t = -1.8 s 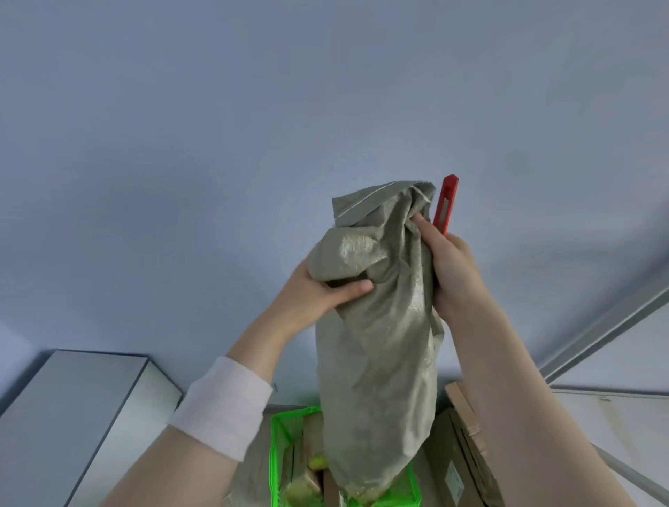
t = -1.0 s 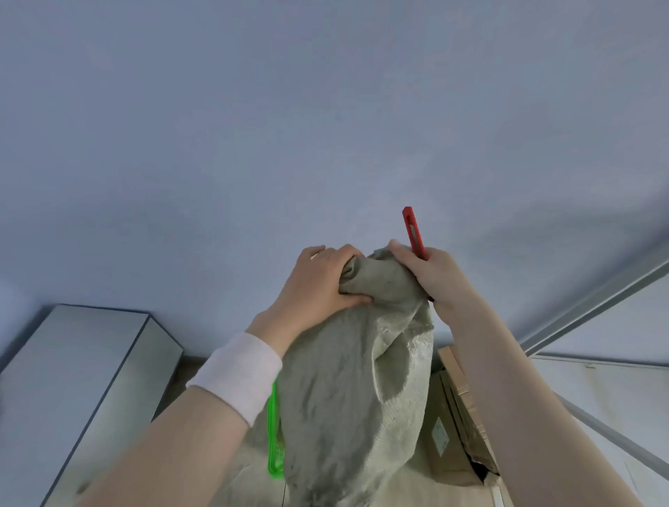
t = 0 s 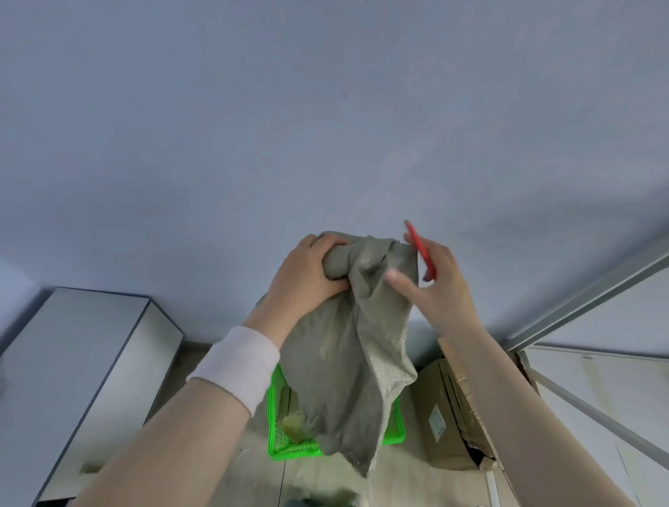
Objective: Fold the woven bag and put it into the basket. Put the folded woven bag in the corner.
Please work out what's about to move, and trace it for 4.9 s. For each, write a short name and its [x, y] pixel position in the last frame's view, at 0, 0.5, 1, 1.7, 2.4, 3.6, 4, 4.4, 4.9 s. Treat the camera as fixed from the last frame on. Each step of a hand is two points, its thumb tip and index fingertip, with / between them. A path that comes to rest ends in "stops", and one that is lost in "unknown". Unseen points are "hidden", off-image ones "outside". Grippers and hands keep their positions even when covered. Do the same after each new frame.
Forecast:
gray-green woven bag: [350, 340] [370, 315] [339, 295] [327, 297] [325, 296] [219, 340] [164, 429] outside hidden
red utility knife: [421, 251] [455, 246] [407, 303] [425, 278] [406, 289] [299, 303] [210, 359] outside hidden
left hand: [356, 278]/[353, 243] [359, 294]/[294, 271] [318, 275]/[327, 283] [327, 290]/[295, 263] [306, 289]/[306, 290] [182, 345]/[165, 331] [117, 462]/[133, 438] outside unknown
right hand: [383, 267]/[405, 231] [415, 251]/[435, 258] [370, 304]/[394, 311] [383, 293]/[382, 307] [361, 300]/[381, 292] [268, 323]/[278, 316] [191, 407]/[188, 391] outside unknown

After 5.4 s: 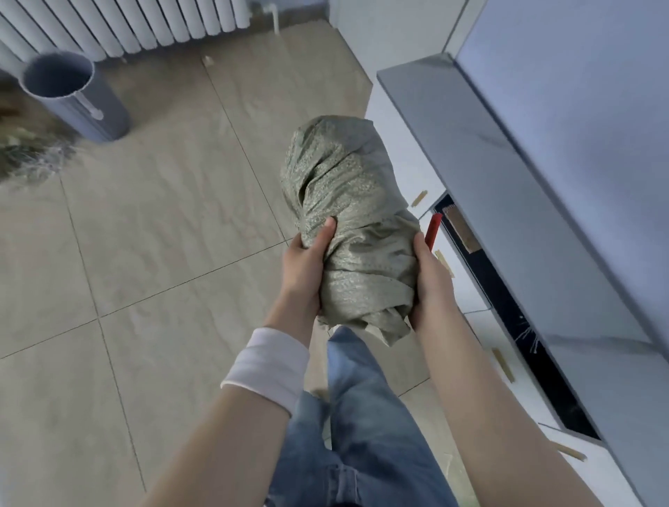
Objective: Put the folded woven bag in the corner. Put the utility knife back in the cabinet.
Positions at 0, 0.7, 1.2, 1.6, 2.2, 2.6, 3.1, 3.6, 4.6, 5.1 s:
gray-green woven bag: [355, 225] [265, 52] outside outside outside outside outside [309, 20] stops
red utility knife: [432, 234] [321, 37] outside outside outside outside outside [333, 24] outside outside
left hand: [337, 221]/[335, 228] [250, 49]/[253, 74] outside outside outside outside outside [295, 23]/[293, 27] outside outside
right hand: [411, 229]/[394, 240] [306, 45]/[298, 51] outside outside outside outside outside [324, 20]/[325, 31] outside outside

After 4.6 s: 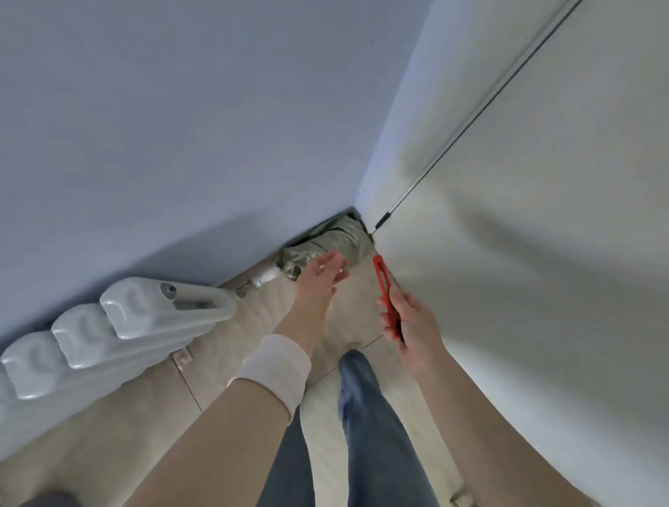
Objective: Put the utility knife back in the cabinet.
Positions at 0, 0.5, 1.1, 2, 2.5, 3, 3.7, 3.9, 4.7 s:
red utility knife: [387, 293] outside outside outside hidden hidden outside outside outside
left hand: [342, 257]/[343, 254] [458, 454]/[460, 470] outside unknown
right hand: [390, 289]/[384, 296] outside outside unknown

